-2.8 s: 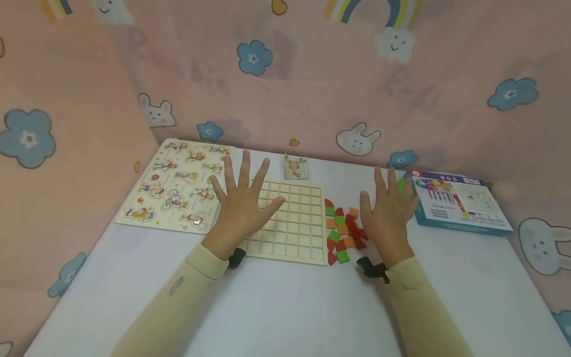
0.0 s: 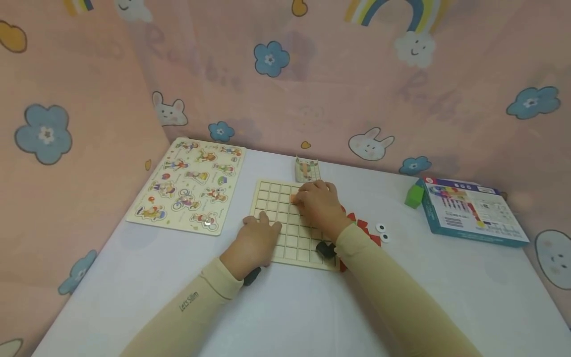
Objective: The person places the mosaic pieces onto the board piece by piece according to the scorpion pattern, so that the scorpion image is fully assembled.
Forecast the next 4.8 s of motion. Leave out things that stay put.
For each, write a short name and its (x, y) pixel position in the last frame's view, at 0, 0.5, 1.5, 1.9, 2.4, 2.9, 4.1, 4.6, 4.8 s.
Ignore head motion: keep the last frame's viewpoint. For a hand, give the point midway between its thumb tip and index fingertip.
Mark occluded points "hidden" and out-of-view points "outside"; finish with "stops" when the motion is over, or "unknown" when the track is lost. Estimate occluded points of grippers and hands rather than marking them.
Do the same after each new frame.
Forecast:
orange square tile: hidden hidden (341, 228) (340, 222) (294, 209) stops
right hand: (303, 203) (308, 201) (350, 233) (344, 227) (302, 212) (303, 211) (362, 246) stops

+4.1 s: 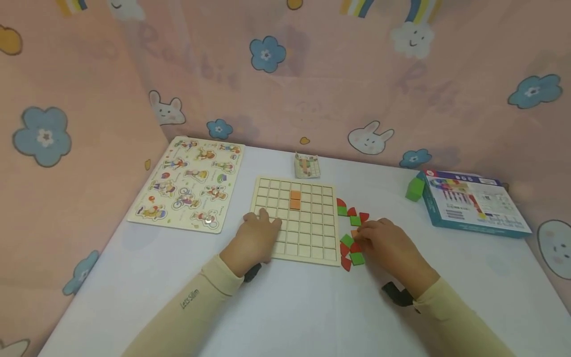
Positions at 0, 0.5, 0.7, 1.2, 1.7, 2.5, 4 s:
orange square tile: (355, 234) (356, 233) (357, 232) (295, 213) stops
green square tile: (347, 240) (347, 240) (347, 240) hidden hidden (345, 235) (304, 204)
right hand: (363, 241) (364, 240) (361, 238) (301, 219) (309, 213) (355, 240) (315, 209)

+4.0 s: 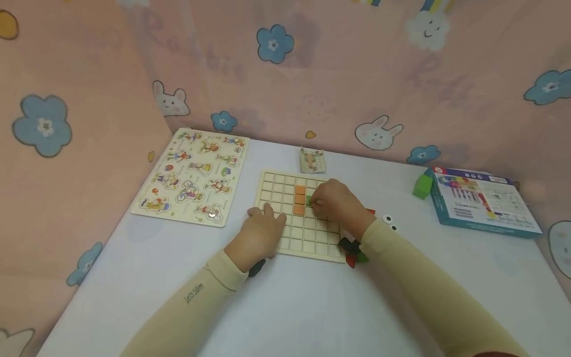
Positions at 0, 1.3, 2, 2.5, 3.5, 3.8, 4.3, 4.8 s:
green square tile: hidden (356, 226) (315, 204) (287, 199) stops
right hand: (320, 205) (366, 236) (322, 210) (298, 200) (302, 199) (339, 171) (358, 203) (363, 200)

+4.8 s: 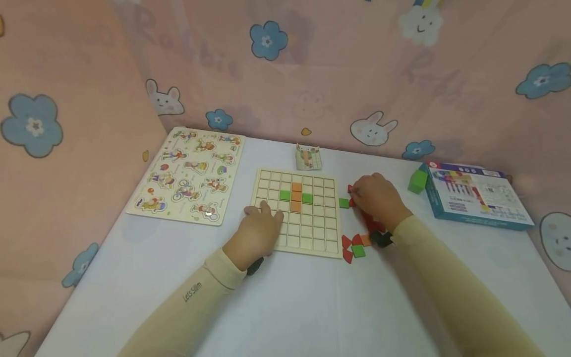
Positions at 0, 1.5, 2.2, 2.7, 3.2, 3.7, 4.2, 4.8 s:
red quarter-circle tile: (351, 188) (347, 183) (279, 174) stops
right hand: (359, 196) (354, 191) (289, 180) (282, 181) (284, 180) (284, 176) (355, 165) (360, 209)

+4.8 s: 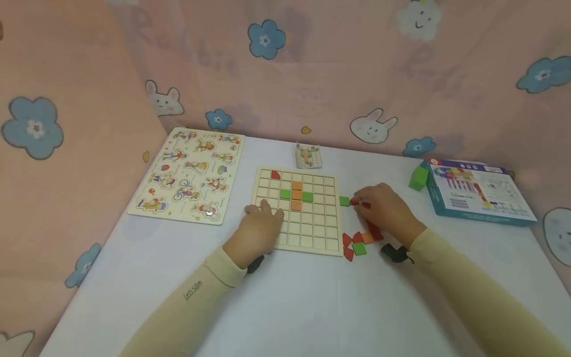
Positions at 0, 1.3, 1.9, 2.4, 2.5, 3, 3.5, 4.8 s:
red quarter-circle tile: (353, 201) (317, 180) stops
red quarter-circle tile: (365, 206) (365, 206) (365, 206) (366, 206) (366, 205) (364, 199) (332, 186) (329, 189)
right hand: (361, 206) (327, 182) (347, 179) (371, 209) (370, 210) (368, 207) (339, 191) (350, 185)

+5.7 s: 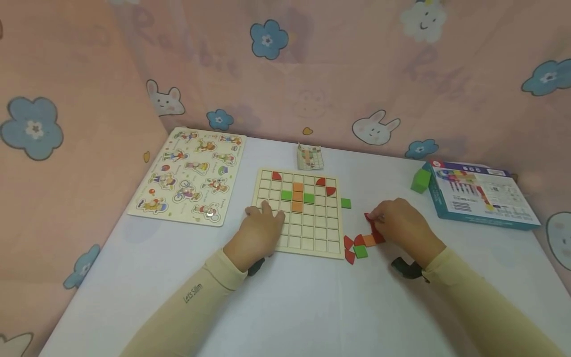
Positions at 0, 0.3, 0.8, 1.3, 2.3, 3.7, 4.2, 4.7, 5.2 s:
red quarter-circle tile: (369, 216) (369, 213) (360, 201) (269, 179) (265, 183) stops
green square tile: (346, 203) (346, 203) (346, 203) (346, 203) (346, 203) (346, 203) (346, 203) (348, 200) (319, 187)
right hand: (378, 222) (376, 219) (362, 206) (278, 185) (280, 184) (360, 207) (356, 208) (357, 205) (330, 191)

